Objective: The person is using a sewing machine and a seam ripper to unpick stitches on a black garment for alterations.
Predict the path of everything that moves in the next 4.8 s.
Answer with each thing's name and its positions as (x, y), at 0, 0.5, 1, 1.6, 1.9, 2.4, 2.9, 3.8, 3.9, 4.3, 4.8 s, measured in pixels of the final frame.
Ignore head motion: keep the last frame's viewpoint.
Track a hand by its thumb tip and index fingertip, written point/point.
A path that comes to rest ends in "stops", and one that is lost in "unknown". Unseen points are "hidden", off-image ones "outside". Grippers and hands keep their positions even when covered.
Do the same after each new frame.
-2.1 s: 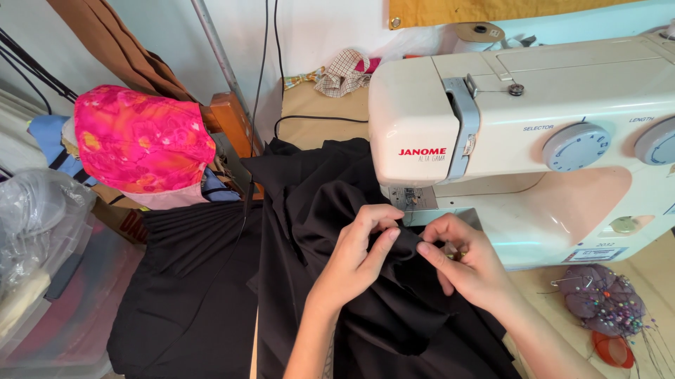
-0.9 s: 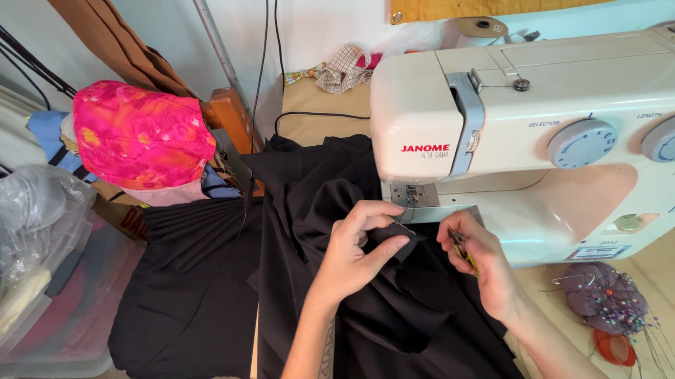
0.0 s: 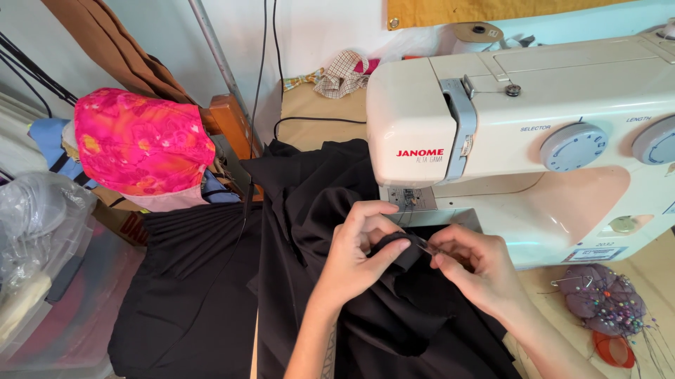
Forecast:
yellow-green thread snips: (439, 254) (442, 255) (442, 254) (442, 253) (441, 254) (439, 254) (440, 257) (441, 260) (441, 260) (442, 263) (464, 247)
left hand: (405, 240)/(396, 210) (409, 244)/(402, 214) (409, 244)/(401, 217) (407, 244)/(397, 215) (407, 245)/(397, 216) (406, 246)/(398, 218) (408, 249)/(401, 219) (412, 255)/(405, 222) (412, 256)/(405, 222) (415, 258)/(409, 225) (394, 233)/(382, 211)
right hand: (435, 257)/(428, 254) (428, 254)/(430, 258) (428, 255)/(428, 257) (427, 256)/(426, 256) (425, 253)/(428, 258) (424, 254)/(427, 258) (422, 256)/(426, 260) (422, 259)/(428, 263) (421, 260)/(428, 264) (424, 259)/(434, 267) (439, 249)/(447, 239)

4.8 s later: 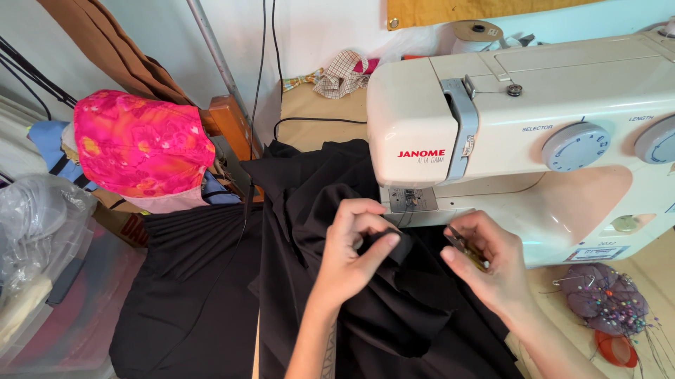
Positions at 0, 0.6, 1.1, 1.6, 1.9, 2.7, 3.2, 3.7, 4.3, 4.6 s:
yellow-green thread snips: (466, 248) (458, 246) (454, 234) (456, 248) (453, 241) (441, 245) (458, 223) (459, 236) (447, 260) (428, 280)
left hand: (395, 235)/(383, 212) (385, 228)/(404, 220) (381, 222)/(369, 221) (374, 220)/(390, 226) (379, 222)/(396, 230) (405, 235)/(402, 238) (400, 230)/(397, 238) (379, 213)/(380, 225) (360, 205)/(360, 218) (353, 210)/(359, 222)
right hand: (440, 250)/(449, 240) (427, 233)/(417, 227) (419, 236)/(422, 225) (421, 241)/(420, 223) (425, 230)/(415, 229) (423, 238)/(421, 239) (442, 217)/(435, 222) (430, 236)/(436, 234) (416, 255)/(403, 239) (435, 258)/(397, 245)

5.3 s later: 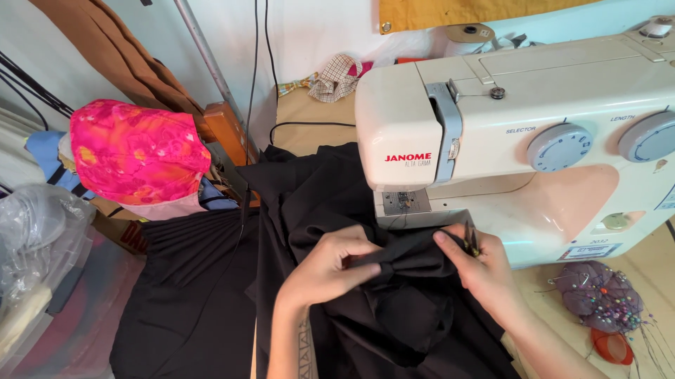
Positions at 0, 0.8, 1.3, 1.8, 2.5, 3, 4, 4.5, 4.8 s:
black garment: (350, 268) (350, 265) (350, 264) (349, 265) (350, 263) (350, 259) stops
yellow-green thread snips: (470, 241) (457, 270) (455, 262) (455, 265) (437, 251) (442, 246) (461, 210) (458, 204) (466, 191)
left hand: (380, 266)/(391, 258) (379, 244)/(405, 209) (373, 237)/(387, 202) (371, 235)/(377, 199) (363, 222)/(385, 215) (384, 215)/(389, 199) (408, 222)/(393, 195) stops
right hand: (439, 236)/(436, 246) (430, 261)/(457, 278) (432, 252)/(439, 262) (429, 254)/(435, 257) (429, 248)/(408, 223) (424, 241)/(410, 223) (460, 159)/(437, 160) (444, 165)/(433, 175) (450, 188)/(444, 208)

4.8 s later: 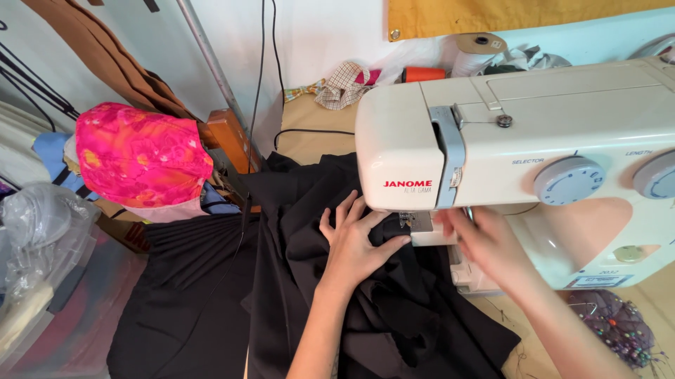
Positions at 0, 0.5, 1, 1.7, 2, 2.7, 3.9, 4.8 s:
yellow-green thread snips: (469, 216) (591, 244) (591, 229) (553, 288) (519, 311) (530, 324) stops
right hand: (453, 209)/(446, 229) (543, 198)/(600, 164) (514, 171)/(603, 161) (528, 276)/(556, 240) (519, 305)/(528, 304) (548, 283)/(560, 283) (585, 270)/(628, 259) (590, 266)/(612, 265)

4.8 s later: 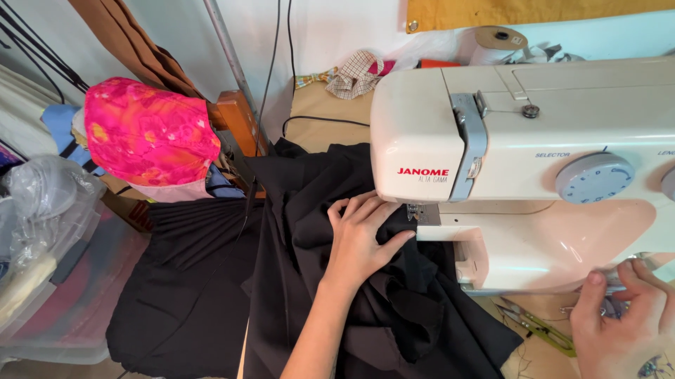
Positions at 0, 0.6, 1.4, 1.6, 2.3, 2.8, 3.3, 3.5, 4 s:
left hand: (410, 233)/(399, 203) (409, 235)/(400, 203) (407, 228)/(395, 205) (405, 227)/(394, 211) (397, 224)/(391, 220) (396, 222)/(394, 222) (428, 184)/(412, 134) (431, 182)/(415, 133) (430, 181)/(417, 130)
right hand: (601, 270)/(624, 271) (606, 273)/(623, 278) (593, 291)/(611, 287) (577, 291)/(589, 291) (565, 283)/(572, 292) (545, 240)/(548, 240) (498, 119)/(506, 106) (506, 115)/(499, 113) (522, 116)/(520, 128)

